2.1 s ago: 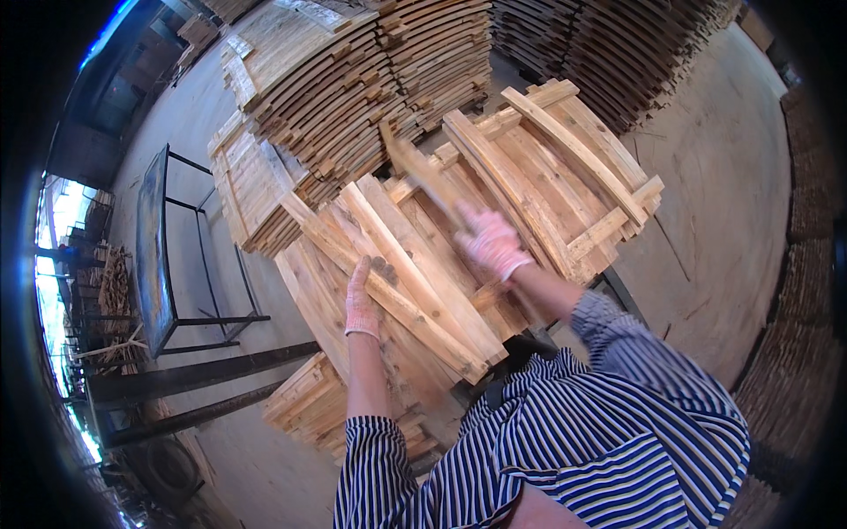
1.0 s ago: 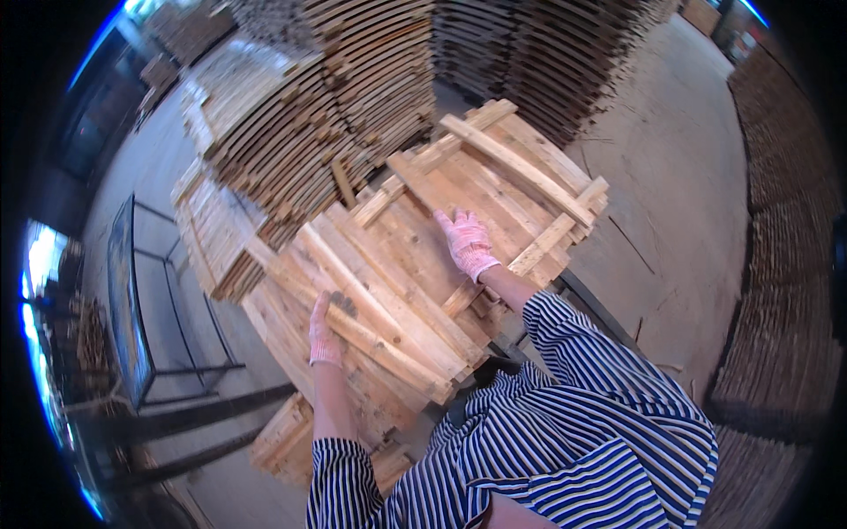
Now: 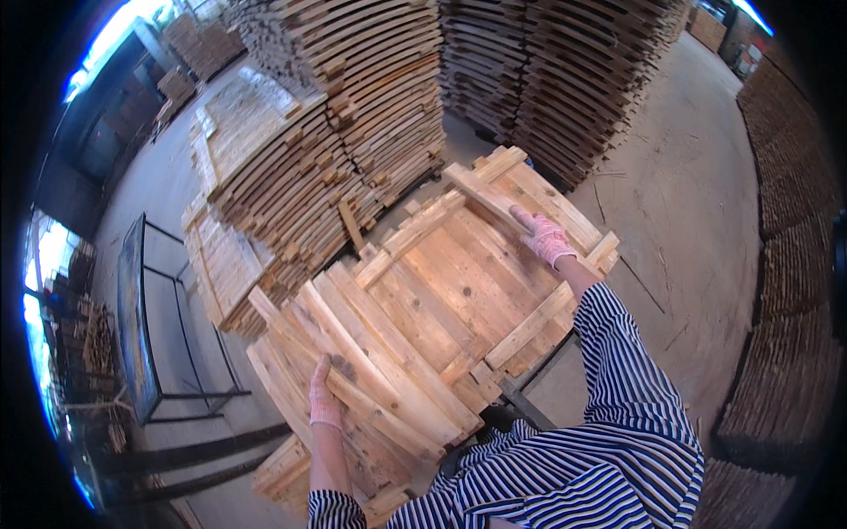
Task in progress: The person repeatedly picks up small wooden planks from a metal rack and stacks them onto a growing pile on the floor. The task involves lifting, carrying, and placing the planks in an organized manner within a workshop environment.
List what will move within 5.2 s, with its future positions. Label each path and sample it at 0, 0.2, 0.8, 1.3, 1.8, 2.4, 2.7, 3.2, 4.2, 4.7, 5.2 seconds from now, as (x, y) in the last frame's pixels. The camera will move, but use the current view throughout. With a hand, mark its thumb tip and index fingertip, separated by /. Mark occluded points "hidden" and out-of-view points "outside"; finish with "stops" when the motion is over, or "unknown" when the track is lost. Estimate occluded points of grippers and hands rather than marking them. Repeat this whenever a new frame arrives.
curved wooden plank: (519, 221) (469, 249) hidden hidden hidden hidden hidden hidden hidden hidden hidden
wooden plank: hidden hidden (376, 383) (434, 300) (440, 301) (448, 294) (448, 286) (448, 283) (457, 312) (432, 305) (422, 316)
left hand: (327, 358)/(337, 357) (325, 360)/(335, 356) (318, 348)/(344, 339) (304, 359)/(327, 356) (284, 409)/(286, 415) (301, 394)/(310, 384) (277, 418)/(286, 401) (438, 506)/(447, 497) (342, 466)/(342, 453) (288, 452)/(300, 433) (317, 441)/(316, 435)
right hand: (526, 238)/(515, 211) (480, 268)/(470, 236) (358, 402)/(352, 358) (427, 311)/(423, 283) (435, 314)/(439, 288) (444, 295)/(442, 272) (449, 287)/(445, 266) (445, 286)/(446, 264) (443, 305)/(443, 282) (430, 310)/(434, 283) (417, 322)/(420, 293)

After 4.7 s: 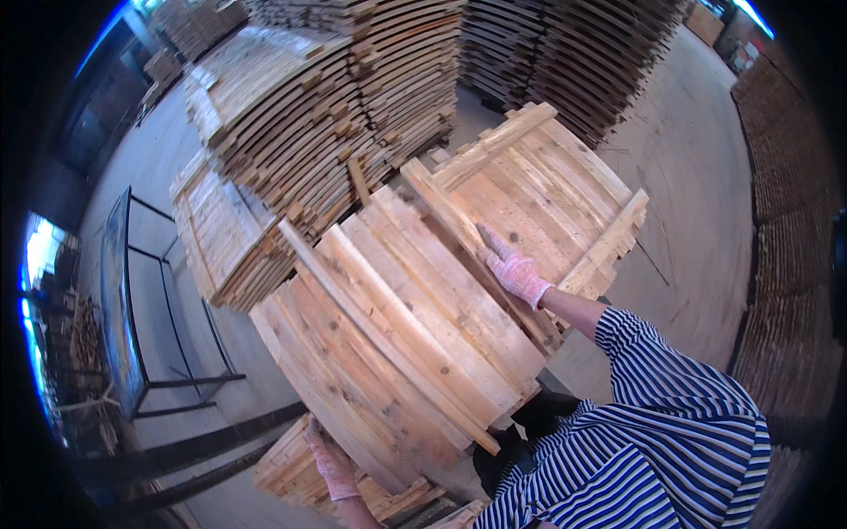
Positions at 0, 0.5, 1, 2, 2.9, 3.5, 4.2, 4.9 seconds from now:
wooden plank: (482, 249) (468, 262) hidden hidden hidden hidden hidden hidden
bundle of wooden planks: hidden hidden hidden outside outside outside outside (428, 364)
left hand: (307, 435)/(319, 410) (341, 419)/(336, 412) (358, 406)/(311, 420) outside/(484, 522) outside/(479, 526) (523, 507)/(516, 507) outside (328, 372)/(338, 330)
right hand: (481, 252)/(482, 225) (464, 268)/(464, 237) (476, 250)/(475, 224) outside/(435, 518) (485, 523)/(489, 515) outside outside (417, 368)/(400, 288)

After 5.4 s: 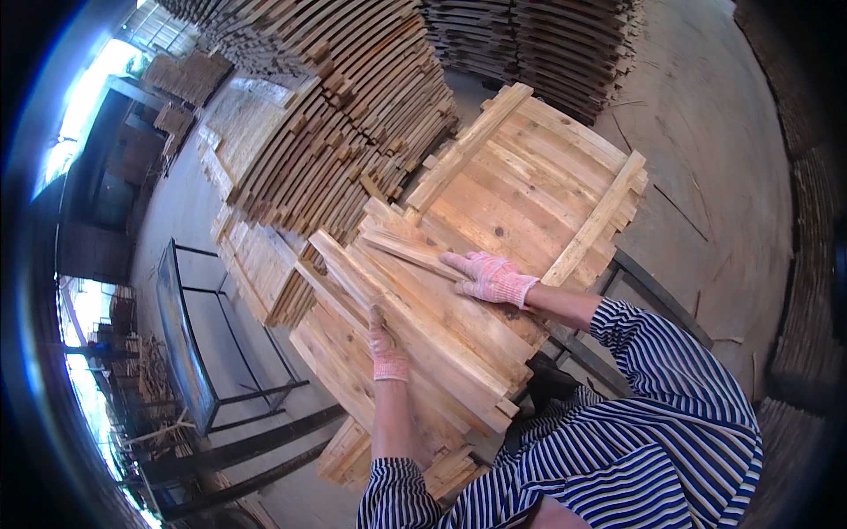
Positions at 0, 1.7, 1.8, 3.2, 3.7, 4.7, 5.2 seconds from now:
long wooden slat: (360, 328) (376, 342) (373, 349) (371, 336) (370, 324) (345, 333) (345, 333)
bundle of wooden planks: (410, 331) (443, 289) (443, 289) (443, 289) (443, 289) hidden hidden
wooden plank: (443, 267) (479, 247) (477, 251) (489, 243) (489, 243) hidden hidden
thin wooden plank: hidden hidden hidden (530, 180) (544, 179) (435, 508) (463, 493)
left hand: (374, 309)/(387, 294) (392, 328)/(354, 331) (388, 336)/(352, 337) (369, 322)/(367, 313) (388, 313)/(374, 294) (417, 509)/(419, 495) (578, 516)/(585, 510)
right hand: (458, 289)/(445, 257) (480, 249)/(476, 223) (477, 252)/(475, 224) (523, 202)/(525, 174) (540, 189)/(540, 150) (475, 484)/(440, 478) (454, 505)/(464, 494)

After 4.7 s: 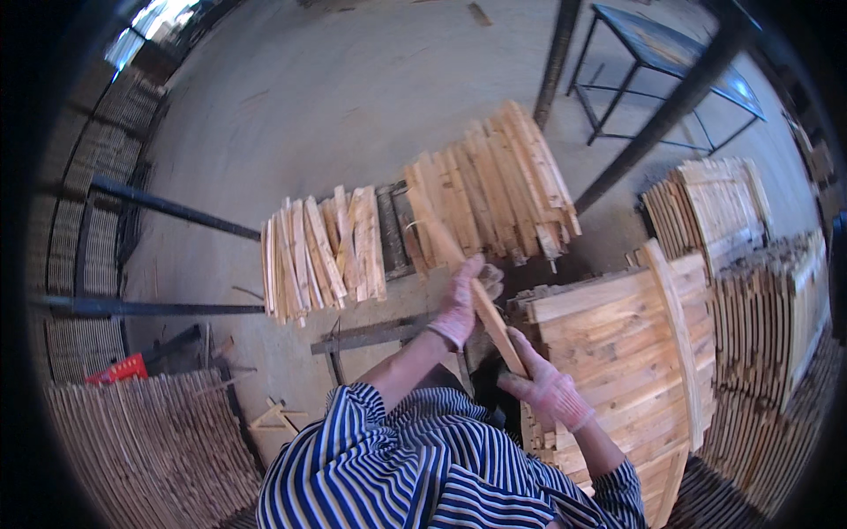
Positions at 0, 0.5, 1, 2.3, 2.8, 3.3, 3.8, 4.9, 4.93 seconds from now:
thin wooden plank: (474, 291) (447, 292) hidden hidden hidden hidden hidden hidden hidden
bundle of wooden planks: (364, 241) (364, 241) (360, 244) (391, 283) (398, 298) (478, 127) (680, 324) (633, 387) (633, 387)
left hand: (480, 263)/(491, 269) (324, 353)/(326, 363) (344, 269)/(339, 273) (373, 279)/(381, 287) (377, 305)/(383, 307) (430, 205)/(431, 158) (625, 376)/(672, 324) (681, 396)/(671, 412) (680, 393)/(671, 410)
right hand: (504, 385)/(518, 332) (436, 272)/(439, 285) (384, 213)/(387, 216) (379, 277)/(380, 281) (393, 314)/(405, 296) (428, 260)/(488, 210) (611, 380)/(678, 379) (630, 469)/(647, 477) (624, 461)/(643, 466)

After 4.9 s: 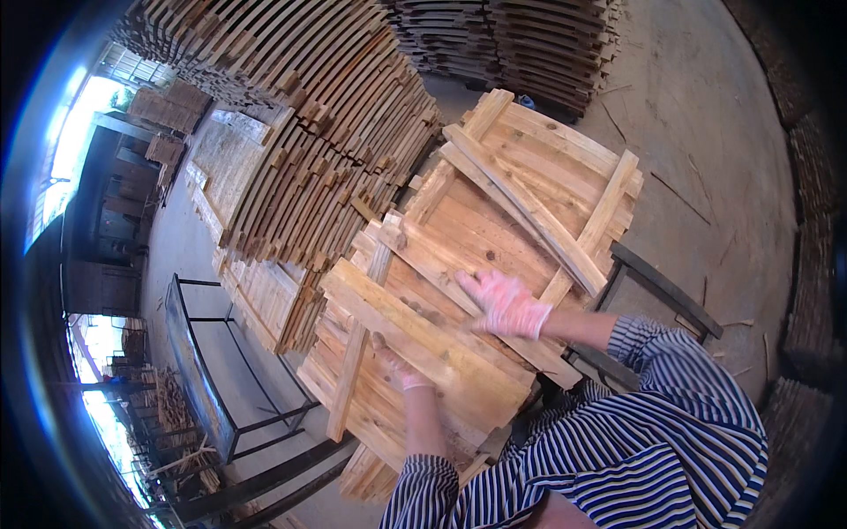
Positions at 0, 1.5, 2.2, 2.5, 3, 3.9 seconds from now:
bundle of wooden planks: (423, 344) (417, 335) (432, 310) (434, 306) (464, 267) (494, 244)
pair of wooden planks: (523, 212) (514, 203) (478, 259) hidden hidden hidden
left hand: (376, 337)/(399, 306) (377, 329)/(396, 304) (392, 298)/(403, 278) (402, 281)/(423, 265) (431, 254)/(440, 248) (394, 310)/(353, 309)
right hand: (478, 310)/(465, 270) (517, 226)/(509, 192) (438, 317)/(444, 262) (455, 292)/(455, 237) (473, 274)/(460, 218) (516, 218)/(508, 198)

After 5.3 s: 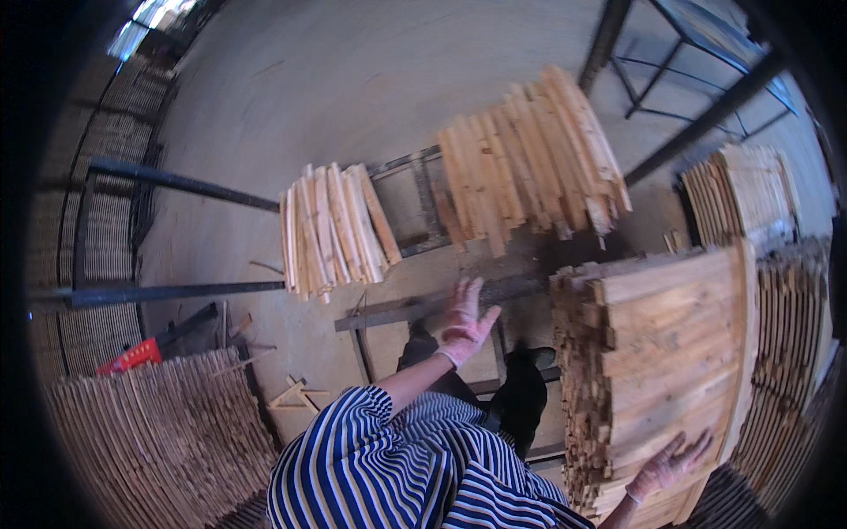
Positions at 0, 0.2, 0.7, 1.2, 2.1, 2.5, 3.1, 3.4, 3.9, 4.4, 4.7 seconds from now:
bundle of wooden planks: (331, 227) (331, 227) (324, 232) (335, 221) (335, 248) (340, 253) (401, 165) (556, 135) hidden (769, 398) (706, 425)
wooden plank: hidden hidden hidden hidden hidden hidden hidden hidden hidden (759, 457) (673, 508)
left hand: (495, 313)/(476, 282) (392, 311)/(375, 310) (318, 280)/(330, 292) (346, 265)/(367, 269) (337, 270)/(349, 276) (353, 280)/(362, 284) (385, 213)/(378, 181) (522, 172)/(532, 144) (780, 412)/(816, 351) (757, 438)/(762, 424) (723, 453)/(709, 452)
right hand: (682, 436)/(706, 431) (546, 358)/(566, 333) (376, 277)/(385, 263) (345, 238)/(358, 236) (354, 286)/(358, 289) (361, 288)/(372, 292) (398, 268)/(442, 217) (492, 309)/(579, 243) (723, 455)/(772, 441) (732, 469)/(741, 456) (685, 517)/(684, 491)

